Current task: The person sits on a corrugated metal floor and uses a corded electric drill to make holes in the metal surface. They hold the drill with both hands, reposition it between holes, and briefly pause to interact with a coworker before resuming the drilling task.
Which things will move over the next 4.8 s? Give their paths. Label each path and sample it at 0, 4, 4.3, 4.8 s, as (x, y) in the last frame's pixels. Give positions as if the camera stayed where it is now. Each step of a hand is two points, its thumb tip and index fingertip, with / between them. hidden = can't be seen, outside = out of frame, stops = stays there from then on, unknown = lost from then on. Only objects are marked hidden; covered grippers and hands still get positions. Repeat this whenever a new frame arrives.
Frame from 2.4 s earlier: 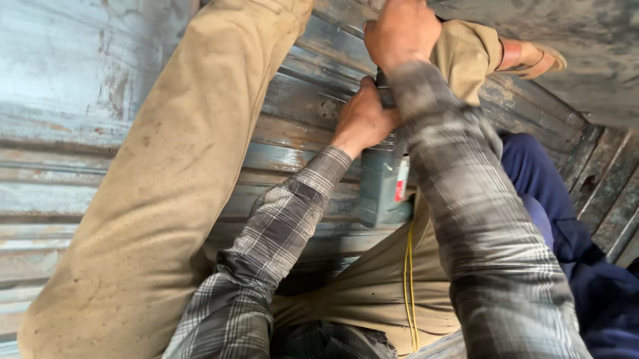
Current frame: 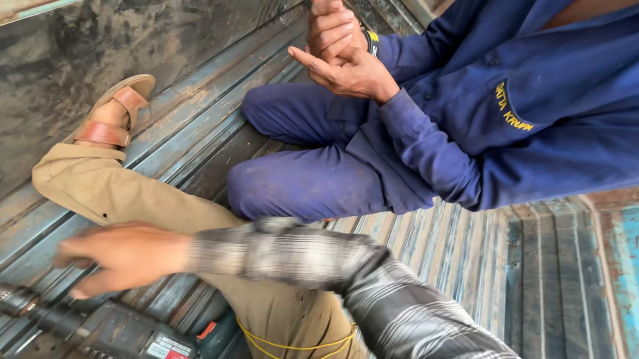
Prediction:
right hand: (67, 301)/(50, 265) (92, 275)/(74, 261) outside (18, 238)/(22, 223)

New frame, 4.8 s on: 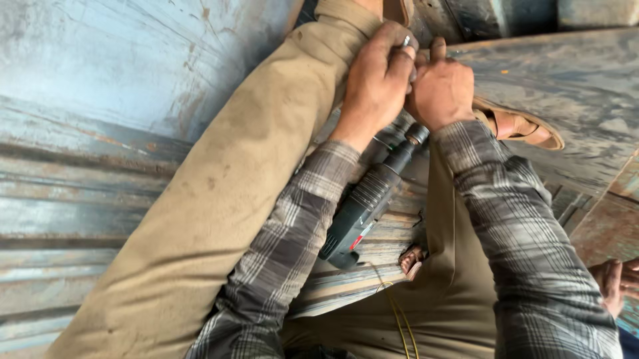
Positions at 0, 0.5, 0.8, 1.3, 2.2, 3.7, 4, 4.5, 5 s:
corded electric drill: (367, 201) (367, 201) (367, 201) (367, 201) (369, 212) (386, 225) (378, 241) (359, 231) (385, 241)
short metal drill bit piece: (406, 42) (413, 46) (411, 44) (409, 42) (356, 114) (340, 139) hidden hidden hidden
left hand: (411, 48)/(412, 53) (416, 52)/(417, 53) (414, 51)/(415, 51) (410, 48)/(413, 43) (363, 115)/(363, 117) (350, 142)/(349, 133) (365, 78)/(362, 79) (355, 42)/(359, 46) outside
right hand: (409, 74)/(417, 71) (419, 93)/(424, 64) (419, 94)/(427, 75) (416, 81)/(424, 53) (364, 221)/(370, 210) (340, 279)/(355, 258) (345, 308)/(352, 286) (349, 321)/(355, 290) (368, 301)/(375, 268)

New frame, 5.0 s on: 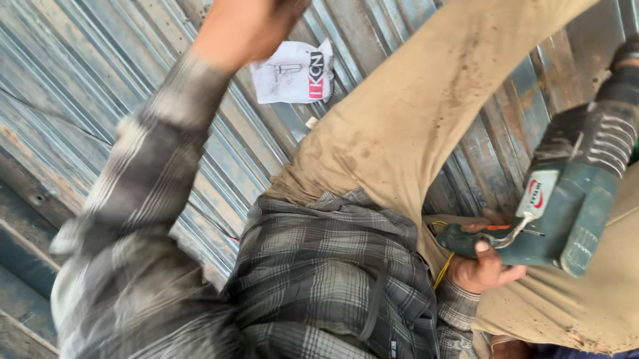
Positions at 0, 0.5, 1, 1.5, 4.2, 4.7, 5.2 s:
corded electric drill: (577, 175) (599, 181) (568, 148) (533, 138) (554, 135) stops
left hand: (278, 32)/(266, 35) (261, 51)/(264, 48) (237, 53)/(240, 53) (336, 13)/(329, 21) unknown
right hand: (484, 245)/(518, 225) (497, 236)/(521, 220) (472, 190)/(508, 186) (427, 164)/(467, 156) unknown

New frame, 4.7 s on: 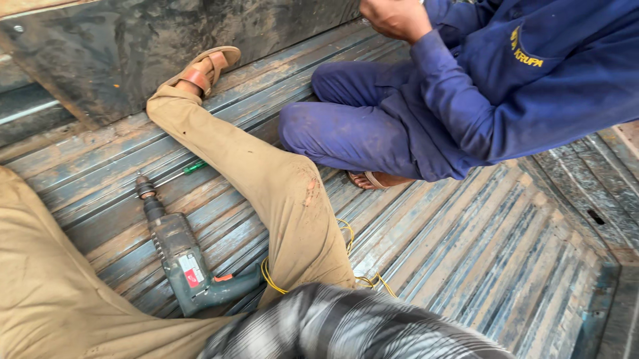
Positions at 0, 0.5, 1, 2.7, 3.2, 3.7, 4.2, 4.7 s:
right hand: (340, 39)/(347, 24) (339, 119)/(331, 151) outside (245, 307)/(218, 297) (249, 286)/(228, 277) (245, 282)/(226, 274) (228, 273)/(217, 256) (209, 314)/(216, 267)

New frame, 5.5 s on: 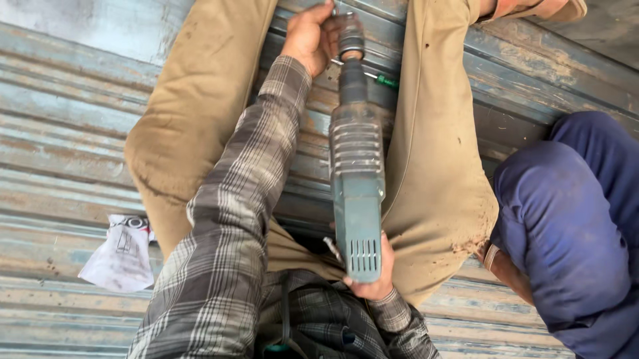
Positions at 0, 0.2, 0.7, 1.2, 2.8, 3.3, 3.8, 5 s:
corded electric drill: (356, 160) (348, 160) (350, 167) (349, 168) (348, 96) stops
left hand: outside/(341, 6) outside outside outside/(330, 4) unknown
right hand: (344, 274)/(357, 219) (349, 259)/(350, 219) (372, 235)/(346, 224) (361, 267)/(350, 224) (333, 178)/(367, 137) (334, 172)/(367, 135) (333, 169)/(367, 135) (332, 163)/(367, 129)

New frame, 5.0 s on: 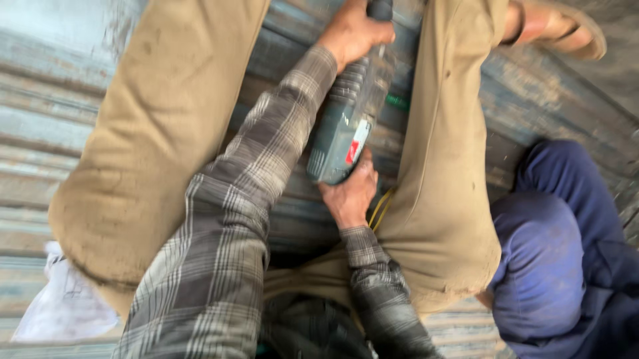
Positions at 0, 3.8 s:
corded electric drill: (351, 105) (349, 144)
left hand: (394, 31)/(384, 15) outside

